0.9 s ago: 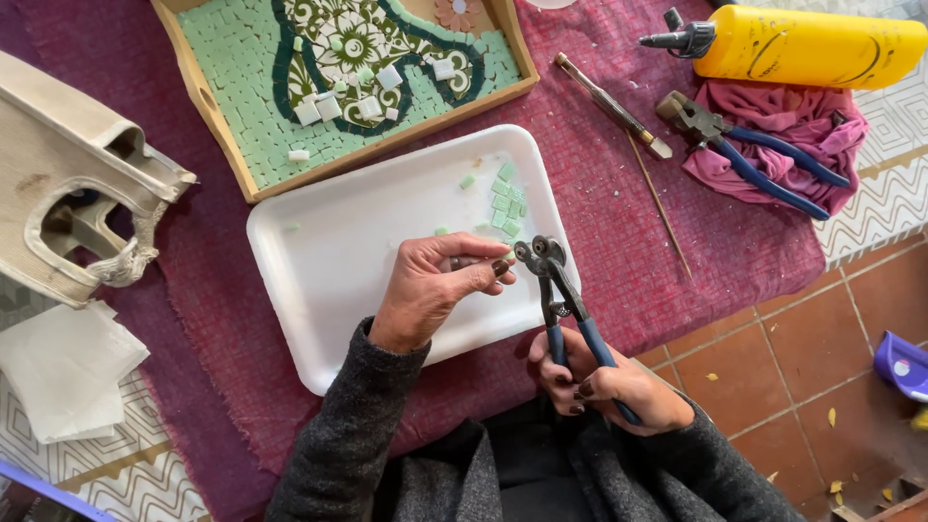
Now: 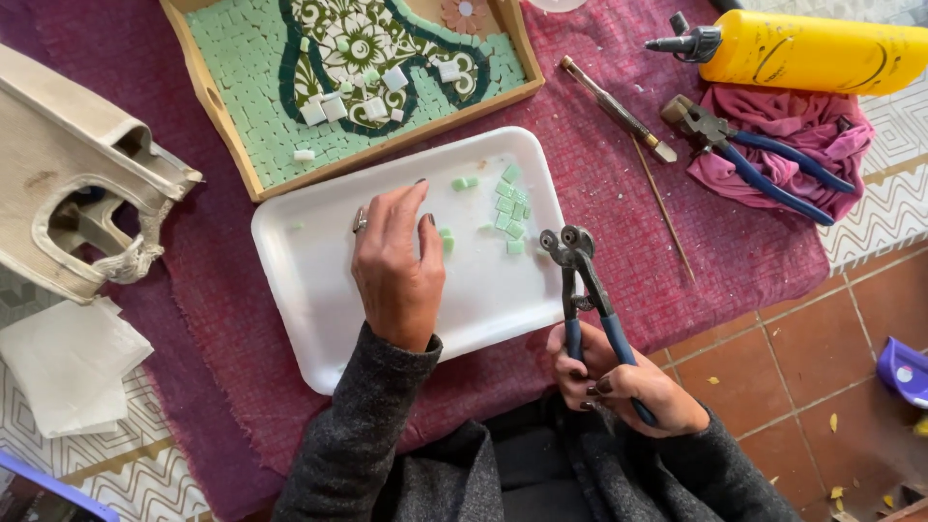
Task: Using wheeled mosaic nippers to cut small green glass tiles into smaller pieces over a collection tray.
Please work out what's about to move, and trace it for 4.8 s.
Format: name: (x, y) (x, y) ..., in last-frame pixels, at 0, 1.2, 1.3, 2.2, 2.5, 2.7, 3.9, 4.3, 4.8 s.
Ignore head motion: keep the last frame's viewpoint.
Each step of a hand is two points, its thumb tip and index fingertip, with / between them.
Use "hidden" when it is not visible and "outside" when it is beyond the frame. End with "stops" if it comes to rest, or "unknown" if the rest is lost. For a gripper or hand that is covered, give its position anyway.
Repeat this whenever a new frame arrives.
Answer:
wheeled mosaic nippers with blue handles: (583, 290) (579, 293) (580, 291) (576, 293) (574, 295) (574, 295) (561, 306) (557, 307) (553, 310)
small green glass tile: (458, 184) hidden hidden (507, 241) (511, 244) (514, 247) (523, 263) (522, 265) (519, 269)
left hand: (423, 224)/(425, 183) (434, 190)/(451, 169) (459, 191)/(468, 163) (503, 252)/(505, 215) (506, 256)/(514, 237) (508, 259)/(512, 242) (513, 269)/(523, 257) (514, 273)/(516, 264) (512, 274)/(515, 268)
right hand: (611, 391)/(554, 346) (609, 394)/(551, 350) (608, 393)/(552, 348) (604, 393)/(551, 349) (604, 395)/(550, 355) (603, 394)/(551, 355) (596, 406)/(535, 362) (597, 410)/(527, 359) (597, 410)/(527, 356)

